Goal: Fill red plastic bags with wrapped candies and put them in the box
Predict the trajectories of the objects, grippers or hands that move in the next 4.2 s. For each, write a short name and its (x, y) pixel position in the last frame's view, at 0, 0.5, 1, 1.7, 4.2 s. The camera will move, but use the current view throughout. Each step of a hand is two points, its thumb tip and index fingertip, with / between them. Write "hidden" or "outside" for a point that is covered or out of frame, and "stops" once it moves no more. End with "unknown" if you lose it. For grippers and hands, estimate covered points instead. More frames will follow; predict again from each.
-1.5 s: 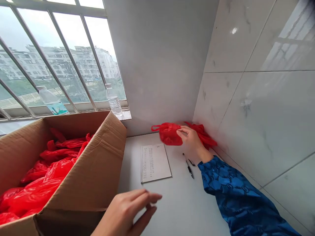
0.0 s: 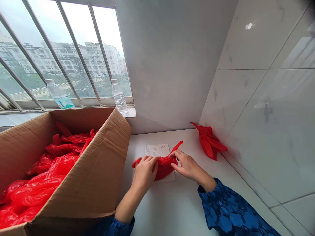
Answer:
red plastic bag: (163, 167) (166, 167) (166, 169) (169, 165) (165, 185)
left hand: (156, 161)/(162, 158) (151, 156)/(154, 159) (150, 156)/(153, 157) (150, 155)/(153, 155) (141, 183)/(157, 172)
right hand: (173, 163)/(170, 160) (187, 157)/(185, 160) (177, 165)/(177, 167) (187, 158)/(184, 152) unknown

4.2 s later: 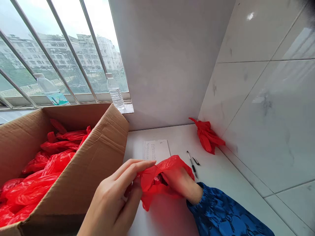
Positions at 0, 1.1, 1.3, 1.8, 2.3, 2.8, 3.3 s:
red plastic bag: (162, 180) (174, 200) (174, 200) (174, 200) (173, 201) (172, 205) (170, 204)
small red and black wrapped candy: hidden (170, 166) (170, 166) (169, 164) (169, 162) (172, 167) (169, 158)
left hand: (138, 179)/(154, 167) (166, 168)/(165, 172) (168, 169)/(165, 177) (165, 164)/(164, 174) (167, 167)/(162, 178) (171, 168)/(167, 183) (165, 161)/(167, 175)

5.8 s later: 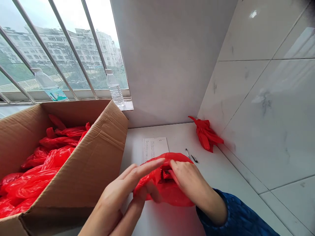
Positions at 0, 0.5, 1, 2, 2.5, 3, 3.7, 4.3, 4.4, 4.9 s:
red plastic bag: (166, 182) (164, 179) (163, 174) (170, 186) (164, 177) (165, 175) (169, 187) stops
small red and black wrapped candy: hidden hidden hidden hidden hidden hidden (167, 170) (171, 166) (172, 165) (173, 164)
left hand: (142, 191)/(153, 161) (146, 182)/(149, 151) (146, 171)/(151, 145) (160, 162)/(159, 176) (148, 171)/(150, 146) (150, 168)/(151, 145) (163, 169)/(160, 180) (162, 166)/(155, 177) (164, 166)/(156, 177) (165, 169)/(158, 179)
right hand: (178, 168)/(173, 171) (171, 176)/(164, 166) (167, 171)/(161, 172) (170, 156)/(169, 157) (175, 172)/(170, 171) unknown

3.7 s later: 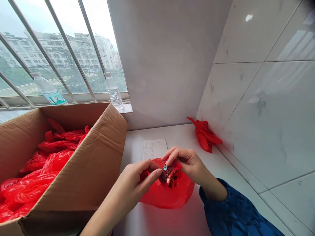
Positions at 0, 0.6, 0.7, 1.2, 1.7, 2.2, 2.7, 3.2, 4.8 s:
red plastic bag: (168, 189) (168, 189) (168, 189) (168, 189) (168, 189) (169, 190) (168, 188) (168, 185) (165, 182)
small red and black wrapped candy: (166, 172) (170, 168) (171, 167) (172, 165) (171, 166) (170, 168) (169, 159) (165, 160) hidden
left hand: (162, 170)/(159, 181) (161, 167)/(155, 179) (163, 168)/(156, 179) (164, 170)/(157, 181) (167, 172)/(161, 181) (167, 170)/(155, 181) (166, 164)/(167, 175) (155, 155)/(159, 163) (147, 168)/(149, 148)
right hand: (169, 163)/(167, 168) (179, 144)/(180, 154) (183, 143)/(182, 152) (173, 150)/(176, 160) (171, 151)/(174, 160) (167, 155)/(170, 164) (176, 147)/(169, 151) (171, 156)/(170, 160) (172, 173)/(164, 177)

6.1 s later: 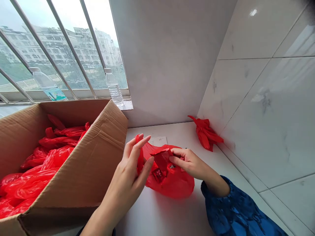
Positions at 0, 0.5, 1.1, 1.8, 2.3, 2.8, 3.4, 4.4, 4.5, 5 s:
red plastic bag: (170, 176) (172, 185) (168, 179) (162, 196) (168, 194) (170, 190) (164, 185) (163, 177) (164, 186) (161, 168)
left hand: (150, 158)/(151, 139) (157, 156)/(156, 149) (143, 159)/(145, 145) (117, 153)/(113, 138) (165, 168)/(160, 147) (165, 160)/(166, 148) (167, 160)/(172, 160) (147, 147)/(150, 151) (155, 155)/(159, 156) (164, 158)/(158, 163)
right hand: (169, 158)/(164, 163) (168, 158)/(162, 156) (174, 172)/(173, 167) (206, 144)/(197, 158) (172, 149)/(156, 153) (171, 171)/(165, 175) (176, 160)/(179, 167) (176, 174)/(183, 173) (166, 164)/(172, 166) (158, 179)/(159, 144)

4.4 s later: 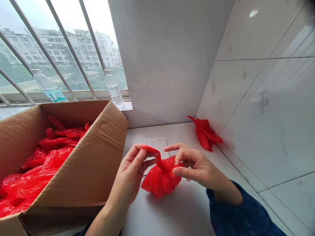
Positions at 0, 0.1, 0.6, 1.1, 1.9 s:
red plastic bag: (161, 177) (162, 185) (160, 168) (157, 166) (161, 171)
left hand: (146, 147)/(148, 151) (153, 155)/(157, 156) (162, 158)/(157, 163) unknown
right hand: (174, 173)/(181, 173) (165, 164)/(170, 166) (157, 179)/(157, 145) (158, 175)/(156, 150) (154, 177)/(157, 153)

